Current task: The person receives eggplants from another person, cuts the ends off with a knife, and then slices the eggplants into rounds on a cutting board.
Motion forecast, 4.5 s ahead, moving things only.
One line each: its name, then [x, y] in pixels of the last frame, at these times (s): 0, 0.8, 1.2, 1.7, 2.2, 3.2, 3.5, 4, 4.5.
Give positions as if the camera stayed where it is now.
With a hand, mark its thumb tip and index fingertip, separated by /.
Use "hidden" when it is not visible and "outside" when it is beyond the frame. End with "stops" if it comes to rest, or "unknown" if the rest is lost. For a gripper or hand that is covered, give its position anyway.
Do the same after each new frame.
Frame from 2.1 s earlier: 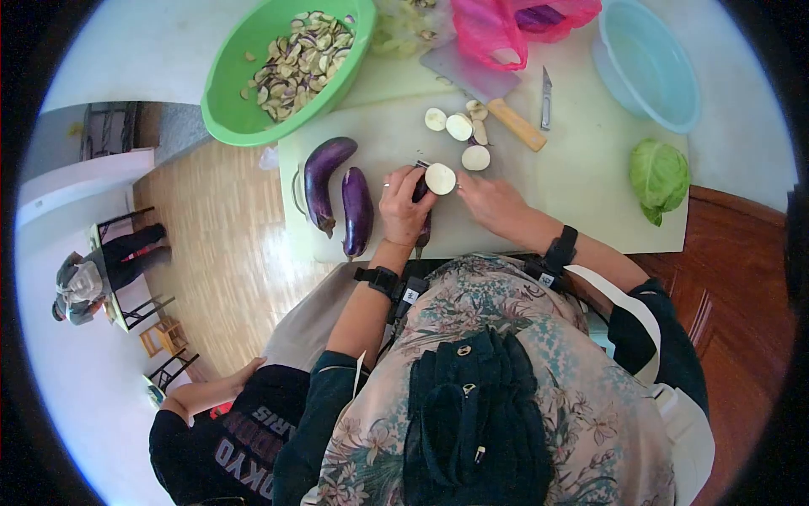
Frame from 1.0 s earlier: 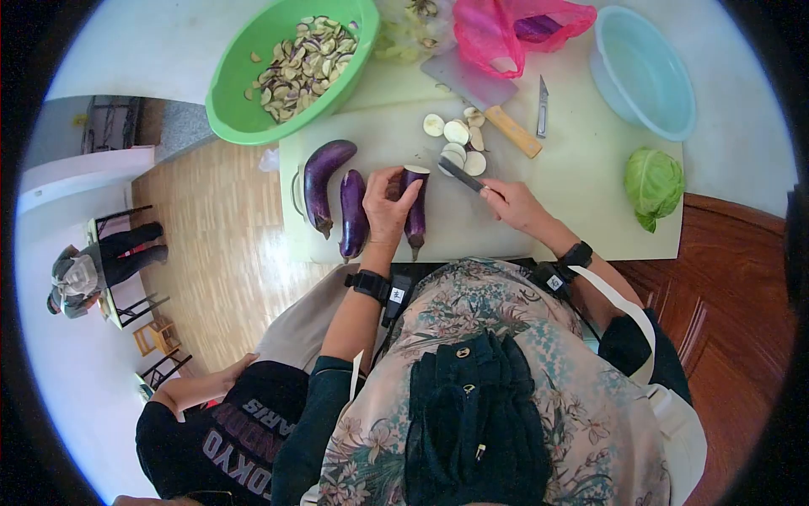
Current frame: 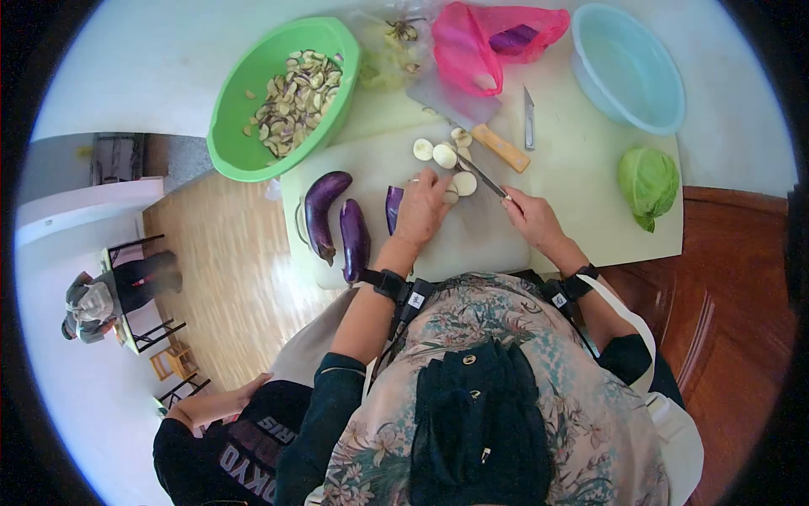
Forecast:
small red-handled knife: [494, 188] [500, 220] [489, 232] [476, 234] [477, 239] [498, 249] [483, 243] [474, 226] [561, 182]
round eggplant slice: [450, 195] [445, 211] [456, 221] [455, 220] [457, 220] [460, 226] [458, 226] [457, 220] [457, 210]
left hand: [446, 206]/[450, 175] [446, 222]/[439, 208] [455, 240]/[454, 228] [453, 239]/[454, 225] [454, 238]/[455, 226] [450, 250]/[454, 238] [447, 253]/[453, 237] [446, 253]/[452, 236] [452, 232]/[455, 219]
right hand: [505, 203]/[503, 189] [509, 231]/[504, 211] [501, 245]/[492, 220] [507, 252]/[485, 227] [505, 253]/[482, 227] [515, 258]/[501, 238] [511, 251]/[495, 234] [503, 237]/[485, 218] [567, 199]/[576, 175]

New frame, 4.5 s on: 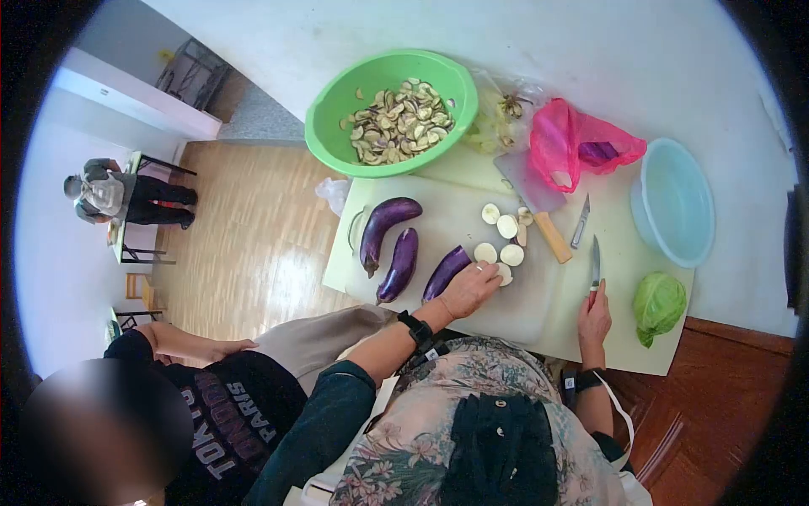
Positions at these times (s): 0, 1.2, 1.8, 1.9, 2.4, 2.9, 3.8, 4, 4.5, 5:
cleaver with wooden handle: [533, 199] [549, 213] [510, 298] [511, 292] [520, 278] [511, 286] [502, 270] [523, 271] [529, 292] [521, 296]
round eggplant slice: [485, 254] [486, 255] [451, 251] [457, 256] [496, 262] [496, 262] [495, 260] [497, 266] [505, 257] [505, 257]
round eggplant slice: [503, 275] [528, 254] stops
left hand: [490, 292]/[497, 282] [480, 266]/[489, 248] [451, 256]/[454, 241] [455, 260]/[457, 245] [492, 268]/[493, 250] [483, 285]/[493, 267] [486, 281]/[495, 267] [488, 273]/[497, 263] [504, 232]/[517, 217] [504, 236]/[518, 222]
right hand: [589, 298]/[603, 279] [560, 277]/[566, 242] [533, 326]/[533, 314] [534, 322]/[535, 311] [538, 315]/[541, 300] [533, 320]/[536, 306] [528, 308]/[533, 295] [533, 313]/[539, 301] [541, 334]/[547, 320] [535, 335]/[540, 322]

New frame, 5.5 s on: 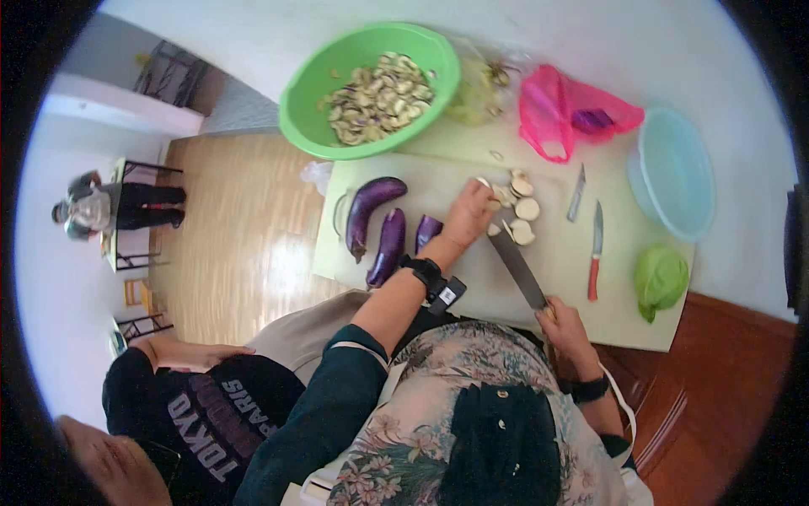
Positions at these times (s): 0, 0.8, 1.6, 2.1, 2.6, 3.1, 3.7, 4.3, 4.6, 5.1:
cleaver with wooden handle: [520, 272] [522, 268] [503, 263] [503, 261] [494, 250] stops
left hand: [489, 209]/[490, 196] [482, 253]/[480, 225] [469, 262]/[475, 249] stops
right hand: [538, 316]/[542, 300] [539, 310]/[543, 296] [525, 303]/[529, 287] [523, 302]/[530, 283] [514, 292]/[520, 277] stops

